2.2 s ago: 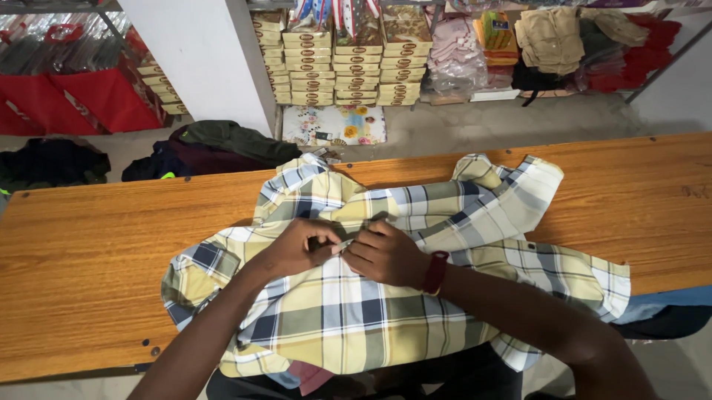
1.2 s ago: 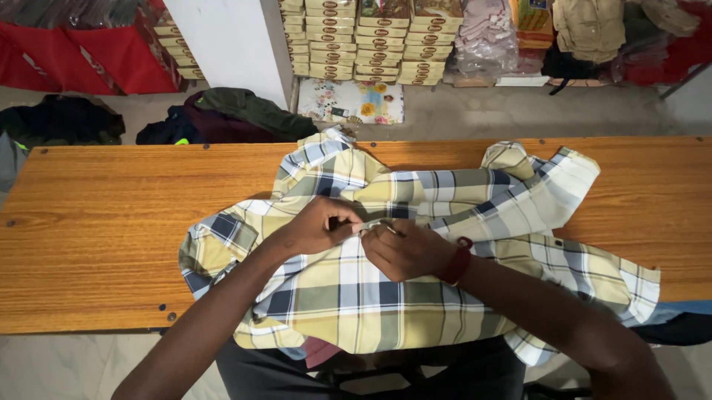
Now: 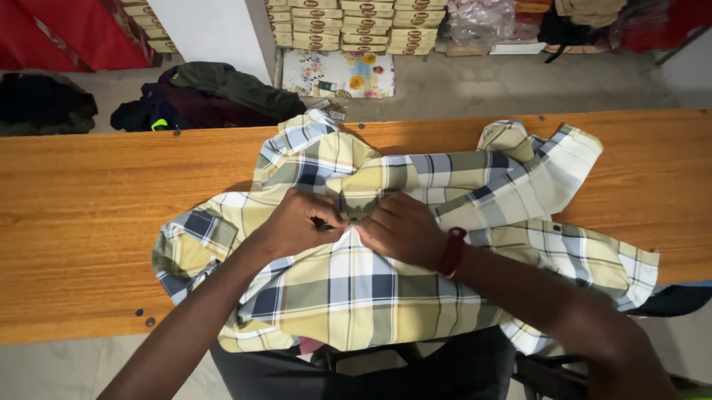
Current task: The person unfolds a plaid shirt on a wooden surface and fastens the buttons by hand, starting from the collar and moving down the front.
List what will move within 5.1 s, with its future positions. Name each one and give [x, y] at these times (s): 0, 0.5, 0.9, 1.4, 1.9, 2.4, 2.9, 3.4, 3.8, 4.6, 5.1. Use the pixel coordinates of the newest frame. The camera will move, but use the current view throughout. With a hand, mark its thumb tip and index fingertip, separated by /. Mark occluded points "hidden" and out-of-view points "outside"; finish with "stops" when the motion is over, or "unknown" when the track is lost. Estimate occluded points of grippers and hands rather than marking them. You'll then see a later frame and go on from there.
yellow, white and navy plaid shirt: [398, 242] [401, 241] [404, 240] [405, 240] [404, 241] [393, 238] [389, 236] [381, 233] [381, 236] [371, 222] [367, 221]
left hand: [344, 231]/[342, 226] [348, 230]/[350, 226] [344, 230]/[351, 216] [347, 236]/[349, 226] [347, 235]/[343, 228] [328, 235]/[335, 224] [352, 243]/[342, 227] [389, 213]/[398, 193] [389, 225]/[392, 207] [374, 188]/[375, 181] [379, 183]/[375, 179]
right hand: [361, 231]/[362, 221] [360, 227]/[364, 221] [359, 228]/[364, 223] [363, 235]/[362, 230] [364, 238]/[368, 233] [433, 221]/[439, 209] [523, 206]/[539, 193] [554, 152]/[555, 153] [425, 257]/[422, 250] [402, 205]/[393, 201] [399, 206]/[397, 200]

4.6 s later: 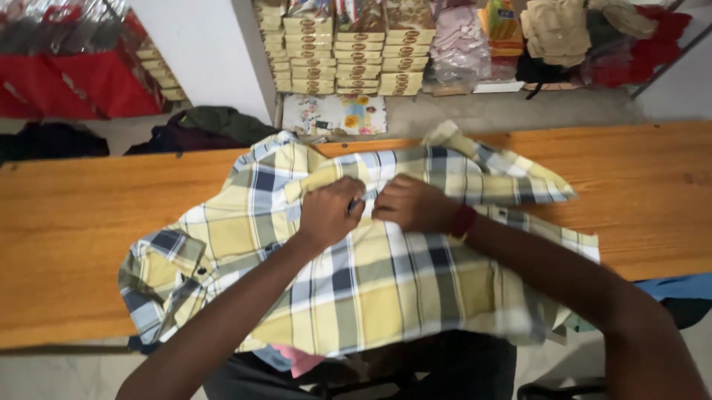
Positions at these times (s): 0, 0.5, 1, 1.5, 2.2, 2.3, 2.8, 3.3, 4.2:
yellow, white and navy plaid shirt: [358, 233] [354, 232] [352, 232] [349, 234] [349, 236] stops
left hand: [360, 202]/[361, 196] [365, 198]/[361, 195] [366, 201]/[361, 202] [367, 204]/[366, 203] [365, 210]/[368, 204] [365, 211]/[367, 204] [364, 211]/[365, 202] [366, 213]/[366, 201] [367, 216]/[373, 201]
right hand: [386, 217]/[377, 214] [383, 218]/[381, 212] [386, 223]/[375, 214] [387, 217]/[378, 210] [382, 212]/[373, 202] [378, 212]/[371, 195] [380, 210]/[379, 201] [378, 210]/[382, 205] [381, 210]/[386, 206]

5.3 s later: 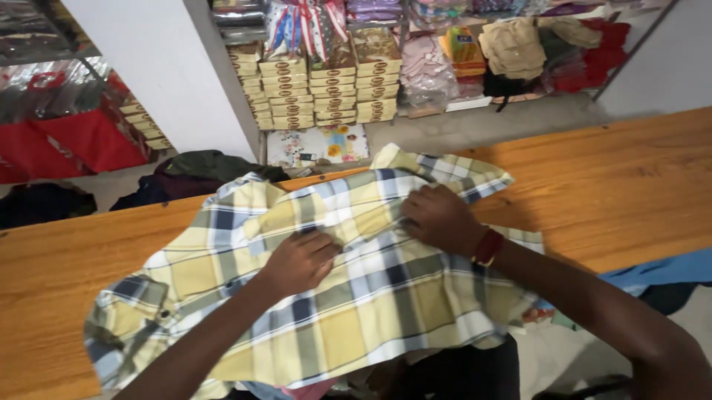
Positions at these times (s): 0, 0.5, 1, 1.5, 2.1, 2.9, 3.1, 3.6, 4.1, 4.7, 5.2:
yellow, white and navy plaid shirt: [317, 271] [303, 273] [292, 280] [286, 287] [281, 288] [281, 291] stops
left hand: [330, 262]/[336, 251] [341, 259]/[328, 249] [368, 232]/[366, 227] [365, 223]/[365, 222] [369, 235]/[372, 234] [370, 246]/[377, 239] [370, 248]/[374, 243] [372, 244]/[375, 241] [357, 256]/[375, 246] [359, 252]/[368, 245] [363, 251]/[368, 244]
right hand: [407, 227]/[410, 217] [477, 186]/[478, 183] [487, 174]/[482, 158] [382, 258]/[381, 252] [384, 250]/[382, 245] [381, 251]/[378, 237] [379, 251]/[374, 225] [381, 250]/[385, 240] [383, 248]/[386, 245] [380, 253]/[377, 242] [380, 252]/[384, 247]

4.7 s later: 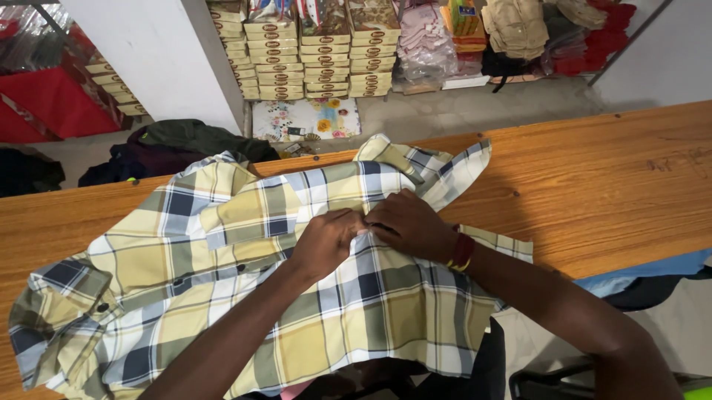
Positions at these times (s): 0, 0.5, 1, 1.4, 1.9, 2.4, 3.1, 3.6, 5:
yellow, white and navy plaid shirt: [267, 271] [265, 271] [262, 268] [264, 255] [253, 256] stops
left hand: [351, 232]/[361, 225] [355, 231]/[360, 224] [341, 242]/[366, 221] [353, 237]/[366, 225] [356, 242]/[354, 227] [420, 213]/[419, 208] [416, 213]/[417, 210] [420, 206]/[419, 207] [415, 224]/[423, 217]
right hand: [372, 234]/[370, 223] [372, 233]/[377, 228] [370, 238]/[376, 230] [392, 208]/[405, 203] [482, 193]/[475, 188] [428, 238]/[424, 227] [427, 233]/[422, 227] [430, 228]/[426, 221] [424, 228]/[425, 217]

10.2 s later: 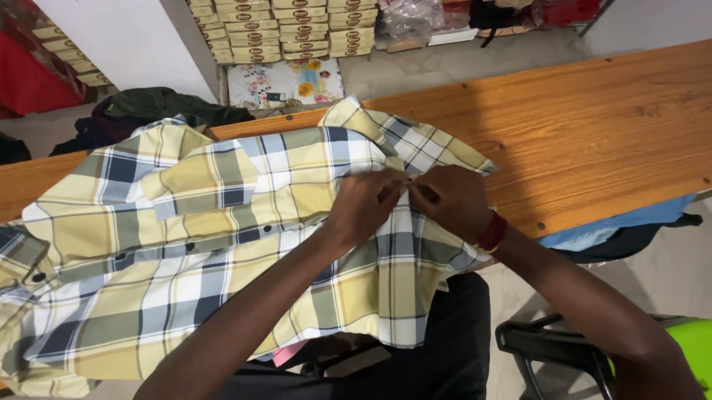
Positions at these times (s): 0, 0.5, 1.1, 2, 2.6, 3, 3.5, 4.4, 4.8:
yellow, white and navy plaid shirt: [227, 241] [229, 244] [230, 241] [235, 237] [248, 242] [232, 242] [228, 242] [233, 239] [235, 237]
left hand: [399, 191]/[403, 179] [393, 197]/[406, 182] [395, 195]/[405, 183] [397, 198]/[402, 187] [400, 199]/[402, 193] [392, 197]/[405, 192] [395, 204]/[400, 198] [399, 197]/[408, 186] [404, 197]/[410, 189]
right hand: [409, 192]/[416, 188] [411, 193]/[416, 188] [412, 195]/[414, 186] [416, 199]/[420, 190] [422, 200]/[423, 190] [420, 204]/[419, 193] [418, 200]/[424, 194] [418, 200]/[421, 190] [420, 192]/[423, 186]

